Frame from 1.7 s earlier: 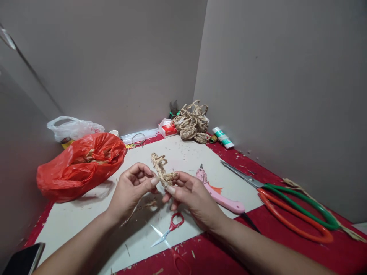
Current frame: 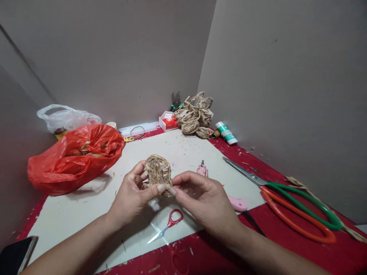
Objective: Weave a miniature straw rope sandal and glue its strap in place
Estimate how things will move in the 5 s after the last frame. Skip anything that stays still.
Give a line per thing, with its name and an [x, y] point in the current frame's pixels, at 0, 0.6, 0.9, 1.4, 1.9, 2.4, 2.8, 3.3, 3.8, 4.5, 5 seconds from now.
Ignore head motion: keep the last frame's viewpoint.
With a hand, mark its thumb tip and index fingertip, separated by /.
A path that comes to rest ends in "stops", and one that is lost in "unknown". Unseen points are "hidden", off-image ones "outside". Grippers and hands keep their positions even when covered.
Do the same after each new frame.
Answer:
miniature woven straw sandal: [158, 173] [152, 171] [153, 172] [153, 174] [148, 167] [153, 170] [157, 174] [158, 175] [155, 173] [164, 175] [172, 166]
left hand: [167, 187]/[161, 165] [162, 179]/[155, 165] [162, 178]/[155, 164] [164, 181]/[158, 168] [158, 171]/[154, 165] [161, 175]/[159, 167] [165, 180]/[162, 171] [165, 179]/[162, 172] [162, 177]/[161, 169] [155, 178]/[164, 169] [163, 184]/[158, 164]
right hand: [171, 188]/[170, 188] [171, 188]/[167, 178] [174, 185]/[165, 182] [172, 192]/[160, 184] [162, 206]/[157, 179] [176, 178]/[172, 178] [167, 182]/[169, 184] [164, 180]/[167, 184] [165, 179]/[165, 175] [169, 187]/[172, 187] [175, 180]/[178, 183]

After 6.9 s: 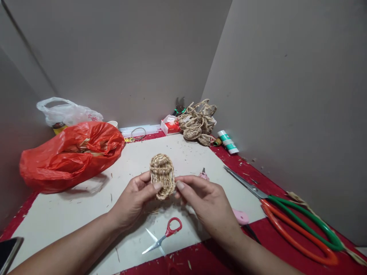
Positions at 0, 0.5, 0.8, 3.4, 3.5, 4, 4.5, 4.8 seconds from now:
miniature woven straw sandal: [162, 176] [160, 182] [156, 177] [156, 176] [156, 176] [158, 177] [154, 174] [153, 173]
pink hot glue gun: [218, 197] [218, 197] [218, 197] [193, 208] [193, 209] [194, 210] [213, 197] [195, 188]
left hand: [164, 183]/[171, 178] [169, 192]/[170, 185] [164, 185]/[164, 183] [160, 181]/[163, 180] [161, 182]/[163, 179] [161, 183]/[163, 180] [158, 177]/[160, 173] [158, 177]/[159, 172]
right hand: [176, 182]/[172, 183] [172, 188]/[170, 186] [177, 186]/[174, 177] [188, 216]/[192, 224] [188, 215]/[193, 224] [189, 216]/[194, 226] [200, 197]/[202, 206] [198, 193]/[203, 188]

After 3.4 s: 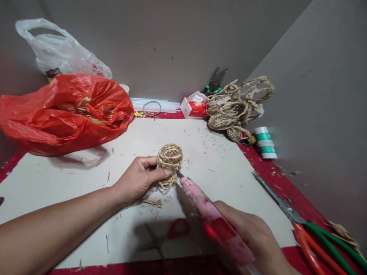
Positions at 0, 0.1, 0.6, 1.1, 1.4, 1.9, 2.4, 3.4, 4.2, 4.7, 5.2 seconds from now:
miniature woven straw sandal: [169, 164] [170, 164] [171, 166] [167, 161] [166, 160] [179, 178] [181, 184] [180, 176] [183, 177] [180, 179] [182, 181]
pink hot glue gun: [211, 216] [211, 217] [213, 220] [241, 208] [211, 187] [208, 181] stops
left hand: [174, 173]/[177, 171] [175, 174]/[177, 170] [174, 175]/[177, 171] [172, 167]/[174, 161] [173, 167]/[173, 161] [188, 189]/[189, 180] [193, 196]/[193, 189] [191, 186]/[189, 176] [190, 189]/[193, 175] [193, 193]/[197, 185] [193, 193]/[196, 185]
right hand: [205, 226]/[207, 235] [205, 225]/[207, 235] [207, 227]/[208, 236] [222, 204]/[219, 212] [215, 193]/[221, 189] [210, 211]/[199, 194] [208, 212]/[194, 199] [198, 205]/[198, 215] [190, 200]/[193, 213] [191, 202]/[193, 203] [201, 204]/[196, 204]

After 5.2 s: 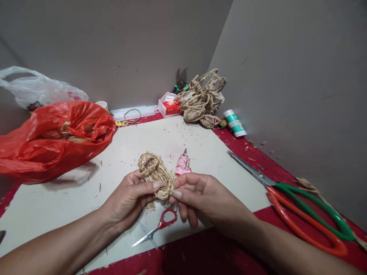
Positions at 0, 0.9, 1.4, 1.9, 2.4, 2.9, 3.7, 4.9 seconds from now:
miniature woven straw sandal: [157, 176] [156, 176] [155, 174] [159, 174] [160, 177] [160, 177] [161, 180] [164, 179]
left hand: [165, 184]/[168, 176] [164, 185]/[167, 183] [162, 182]/[163, 182] [161, 180]/[162, 173] [162, 181]/[164, 172] [163, 182]/[164, 179] [166, 186]/[167, 177] [164, 183]/[172, 177]
right hand: [170, 191]/[173, 193] [168, 191]/[175, 210] [165, 191]/[171, 212] [193, 181]/[182, 181] [189, 189]/[171, 174] [173, 200]/[168, 184] [171, 201]/[173, 201] [169, 197]/[169, 202]

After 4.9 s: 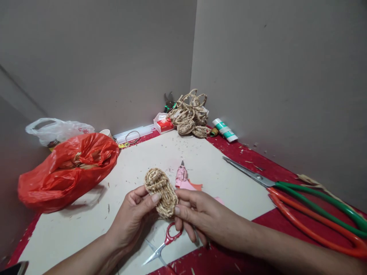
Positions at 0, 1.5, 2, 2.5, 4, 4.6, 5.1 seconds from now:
miniature woven straw sandal: [161, 192] [154, 185] [163, 193] [159, 190] [169, 193] [159, 186] [169, 187]
left hand: [161, 196]/[168, 190] [147, 186]/[163, 185] [158, 192]/[172, 194] [153, 188]/[166, 189] [170, 208]/[170, 183] [152, 187]/[163, 184] [152, 181]/[169, 188]
right hand: [167, 209]/[170, 214] [173, 208]/[175, 212] [177, 205]/[174, 207] [176, 207]/[170, 204] [171, 214]/[167, 194] [178, 183]/[175, 174] [177, 190]/[176, 186]

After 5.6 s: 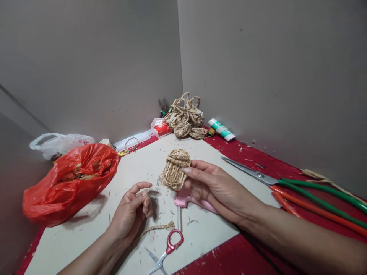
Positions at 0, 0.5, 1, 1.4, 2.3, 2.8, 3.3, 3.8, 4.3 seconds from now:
miniature woven straw sandal: [175, 170] [174, 174] [166, 197] [157, 204] [148, 223] [148, 229] [158, 252] [179, 267] [180, 267]
left hand: [150, 191]/[150, 186] [151, 193]/[149, 186] [156, 199]/[164, 196] [166, 214]/[166, 201] [163, 231]/[157, 221] [168, 241]/[161, 216] [162, 246]/[165, 228] [168, 254]/[188, 262] [168, 251]/[180, 261]
right hand: [182, 170]/[182, 169] [179, 173]/[178, 173] [171, 201]/[172, 193] [174, 203]/[168, 189] [178, 227]/[165, 222] [179, 222]/[163, 222] [176, 219]/[160, 224] [178, 241]/[173, 236] [178, 234]/[177, 235]

